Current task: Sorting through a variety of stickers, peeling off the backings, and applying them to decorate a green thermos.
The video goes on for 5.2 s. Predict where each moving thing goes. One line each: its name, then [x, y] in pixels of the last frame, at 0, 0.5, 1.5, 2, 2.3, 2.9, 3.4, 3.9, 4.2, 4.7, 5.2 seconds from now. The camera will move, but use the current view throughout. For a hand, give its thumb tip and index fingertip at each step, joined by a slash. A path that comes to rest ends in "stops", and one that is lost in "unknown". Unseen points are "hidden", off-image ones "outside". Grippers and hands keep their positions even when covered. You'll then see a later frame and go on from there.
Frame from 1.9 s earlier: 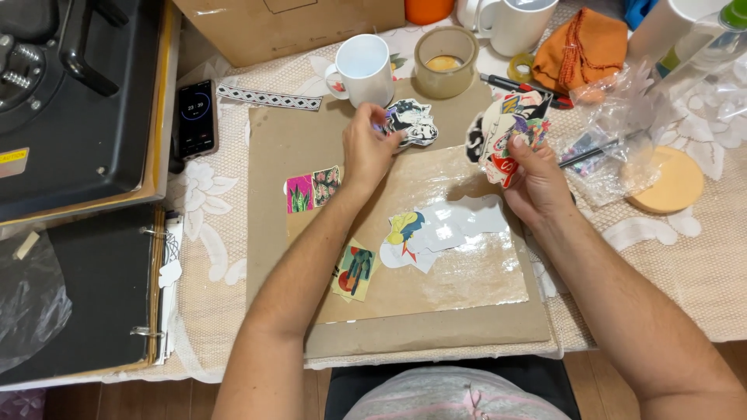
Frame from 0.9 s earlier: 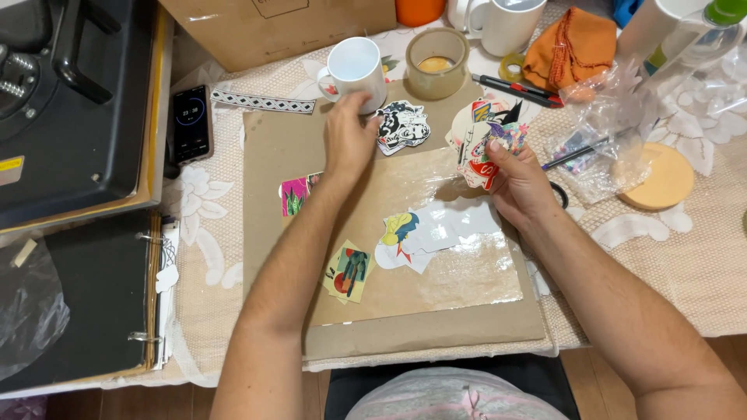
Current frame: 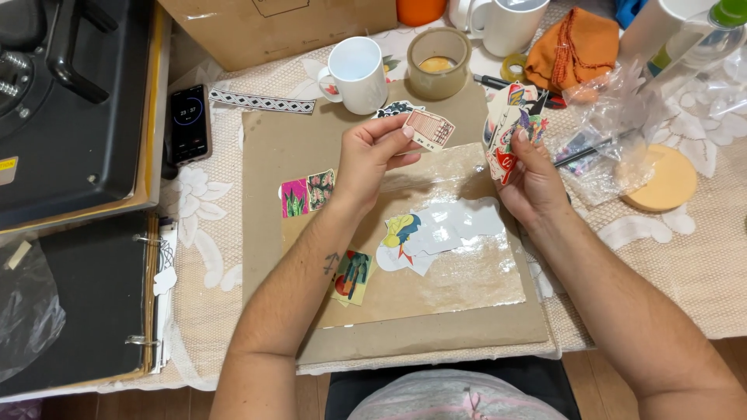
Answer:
bunch of colorful stickers: [514, 128] [509, 129] [495, 133] [492, 138] [478, 152] [484, 173] [481, 168] [470, 154] [492, 156] [491, 154] [501, 144]
pink grid sticker: [428, 129] [409, 118] hidden hidden hidden hidden hidden hidden hidden hidden hidden
red flower sticker: hidden hidden hidden hidden hidden hidden [418, 107] [398, 115] hidden hidden hidden
blue and yellow patterned sticker: hidden hidden hidden hidden hidden hidden hidden hidden [431, 138] [411, 127] [416, 127]
left hand: [411, 132]/[411, 116] [396, 120]/[395, 107] [435, 143]/[432, 108] [417, 118]/[410, 93] [444, 152]/[454, 135] [435, 148]/[425, 166] [418, 132]/[405, 90] [453, 167]/[461, 133] [420, 118]/[424, 101] [398, 118]/[392, 105] [442, 143]/[442, 124]
right hand: [517, 126]/[508, 118] [514, 130]/[504, 120] [490, 133]/[492, 124] [486, 144]/[488, 133] [468, 163]/[481, 148] [513, 188]/[515, 181] [498, 181]/[497, 177] [479, 164]/[489, 150] [485, 155]/[486, 148] [491, 154]/[487, 141] [502, 139]/[499, 129]

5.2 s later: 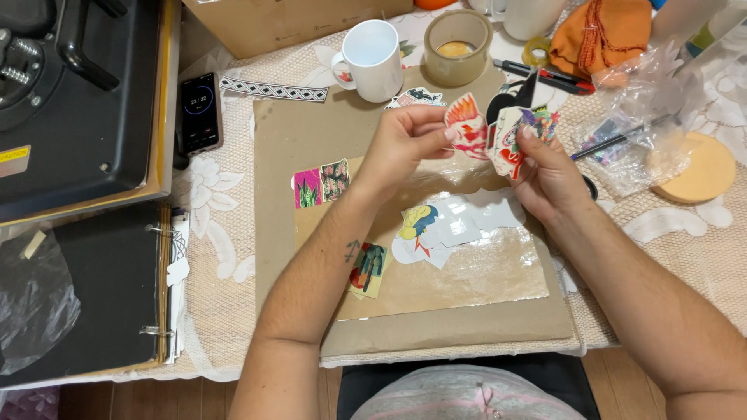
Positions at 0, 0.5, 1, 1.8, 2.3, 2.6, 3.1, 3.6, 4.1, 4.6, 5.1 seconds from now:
bunch of colorful stickers: [519, 135] [513, 144] [509, 145] [498, 143] [507, 150] [511, 161] [521, 151] [500, 130] [488, 137] [427, 119] [410, 119]
red and white flame sticker: [466, 126] [411, 116] hidden hidden hidden hidden hidden hidden hidden hidden hidden
black pointed sticker: [514, 99] [500, 109] [434, 110] [414, 108] [414, 108] [414, 108] [414, 108] [414, 108] [414, 108] hidden hidden
red and yellow strip sticker: hidden hidden hidden [488, 124] [495, 163] [500, 189] [508, 238] [508, 238] [508, 238] [504, 229] [507, 221]
left hand: [458, 133]/[458, 113] [404, 114]/[397, 89] [418, 112]/[414, 99] [462, 136]/[463, 121] [441, 137]/[469, 135] [492, 171]/[502, 146] [479, 159]/[499, 141] [459, 138]/[468, 106] [472, 151]/[475, 129] [414, 146]/[408, 101] [440, 262]/[435, 217]
right hand: [520, 130]/[516, 119] [513, 142]/[509, 130] [504, 141]/[503, 127] [494, 144]/[504, 140] [515, 158]/[512, 165] [522, 165]/[524, 174] [531, 152]/[539, 151] [494, 146]/[535, 106] [479, 156]/[507, 115] [513, 250]/[523, 225] [535, 235]/[529, 230]

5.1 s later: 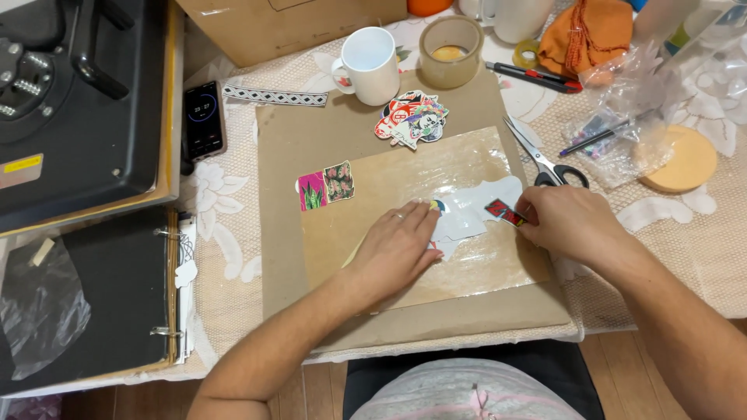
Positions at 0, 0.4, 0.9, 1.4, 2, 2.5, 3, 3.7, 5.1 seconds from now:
red and yellow strip sticker: [504, 212] [498, 208] [493, 185] [429, 121] stops
orange and black sticker: hidden hidden [442, 190] [407, 130] [409, 127] [409, 127] [409, 127] [409, 127] hidden
small bunch of white-backed stickers: [467, 212] [467, 212] [467, 212] [467, 212] [446, 221] [443, 227] [450, 223] [420, 171] [447, 166]
square black dragon sticker: hidden hidden hidden hidden hidden hidden hidden [416, 163] [376, 254]
flaming Pokémon sticker: [418, 221] [418, 221] [418, 221] [418, 221] [413, 228] [438, 225] hidden hidden hidden
left hand: [441, 254]/[435, 211] [449, 237]/[449, 218] [417, 197]/[431, 178] [388, 127]/[389, 99] [415, 263]/[424, 197] [442, 270]/[438, 206] [432, 229]/[442, 213] [420, 171]/[401, 150] [422, 120]/[415, 116]
right hand: [532, 226]/[526, 221] [509, 218]/[516, 204] [488, 189]/[491, 168] [438, 104]/[429, 96] [458, 245]/[466, 192] [451, 254]/[447, 202] [462, 242]/[449, 213] [429, 162]/[431, 164] [437, 155]/[441, 158]

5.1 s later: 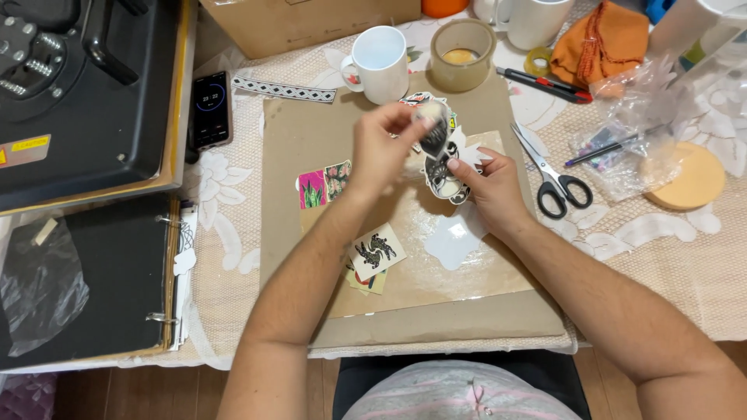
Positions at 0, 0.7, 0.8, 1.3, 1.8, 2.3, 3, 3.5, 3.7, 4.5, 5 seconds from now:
small bunch of white-backed stickers: [453, 170] [478, 156] [482, 152] [483, 154] [479, 155] [484, 153] hidden hidden hidden hidden hidden
gray and black oval sticker: [442, 177] [459, 152] [453, 143] [416, 130] hidden hidden hidden hidden hidden hidden hidden
black sticker with white lettering: hidden hidden hidden [468, 147] [459, 153] [416, 129] hidden hidden hidden hidden hidden
flaming Pokémon sticker: hidden hidden hidden hidden hidden [482, 141] [445, 127] [439, 126] [424, 114] [419, 117] [415, 119]
man in hat sticker: hidden hidden hidden hidden hidden [479, 182] [473, 168] [473, 168] [471, 158] [426, 123] [433, 120]
left hand: [430, 122]/[423, 117] [457, 137]/[453, 124] [447, 129]/[443, 117] [411, 107]/[407, 101] [451, 154]/[442, 127] [410, 113]/[405, 107] [433, 133]/[425, 120] [426, 151]/[426, 153] [405, 131]/[409, 131] [422, 118]/[420, 101] [420, 89]/[418, 86]
right hand: [443, 158]/[447, 161] [473, 136]/[477, 140] [474, 132]/[476, 138] [478, 136]/[483, 138] [468, 139]/[477, 142] [474, 140]/[480, 146] [463, 150]/[466, 140] [478, 143]/[469, 139] [483, 150]/[475, 131] [470, 257]/[441, 214] [480, 254]/[455, 220]

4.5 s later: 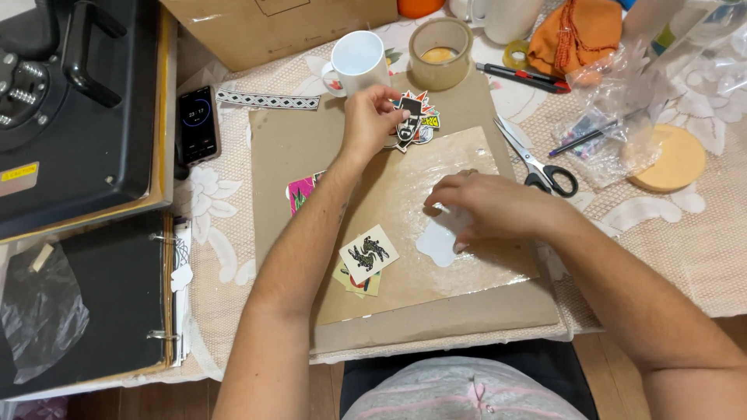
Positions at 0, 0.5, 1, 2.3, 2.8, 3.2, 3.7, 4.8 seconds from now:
square black dragon sticker: [369, 253] [369, 253] [369, 253] [369, 253] [370, 255] [368, 253] [406, 255] [400, 258]
black Yerba label sticker: [444, 237] [447, 237] [450, 232] [412, 118] hidden hidden hidden hidden
black ornate label sticker: hidden hidden hidden [436, 232] [396, 125] [402, 122] [402, 122] [400, 128]
cactus sticker stack: [358, 280] [358, 280] [358, 280] [358, 280] [368, 283] [364, 279] [386, 264] [374, 260]
left hand: [404, 115]/[400, 99] [398, 86]/[395, 83] [389, 179]/[391, 165] [394, 141]/[390, 117] [358, 283]/[357, 250] [358, 287]/[347, 237] [382, 240]/[363, 210] [384, 132]/[380, 133]
right hand: [459, 250]/[428, 209] [469, 246]/[442, 215] [476, 234]/[454, 207] [450, 236]/[446, 225] [420, 147]/[398, 127] [386, 266]/[357, 234] [409, 254]/[393, 237] [392, 152]/[393, 113]

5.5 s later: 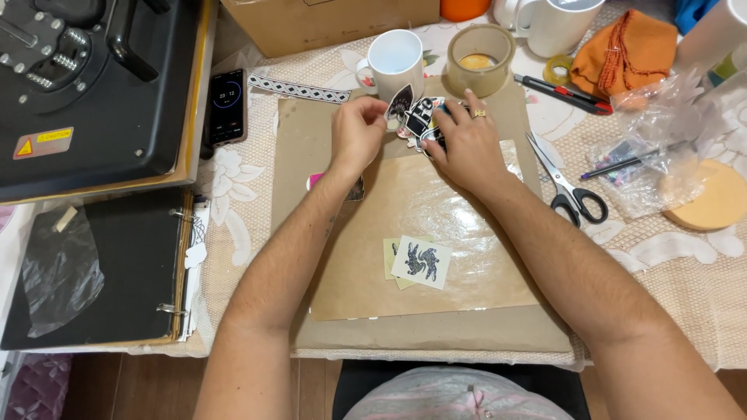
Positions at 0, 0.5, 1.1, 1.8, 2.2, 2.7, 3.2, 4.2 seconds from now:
bearded skull sticker: [400, 103] [413, 119] [424, 107] [311, 141] stops
black sticker with white lettering: [421, 118] [421, 118] [421, 118] [421, 118] [403, 138] [402, 132] [301, 141] [306, 146]
black Yerba label sticker: hidden hidden hidden [453, 141] [453, 141] [439, 151] [451, 142] [458, 141]
left hand: [381, 118]/[390, 107] [419, 92]/[417, 68] [391, 87]/[398, 95] [309, 143]/[300, 147] [408, 127]/[387, 123] [398, 120]/[393, 113] [291, 128]/[286, 125] [456, 208]/[442, 167]
right hand: [422, 141]/[434, 112] [426, 125]/[441, 113] [435, 120]/[433, 122] [503, 88]/[481, 100] [489, 89]/[472, 102] [448, 125]/[439, 109] [475, 105]/[478, 87] [458, 165]/[475, 121]

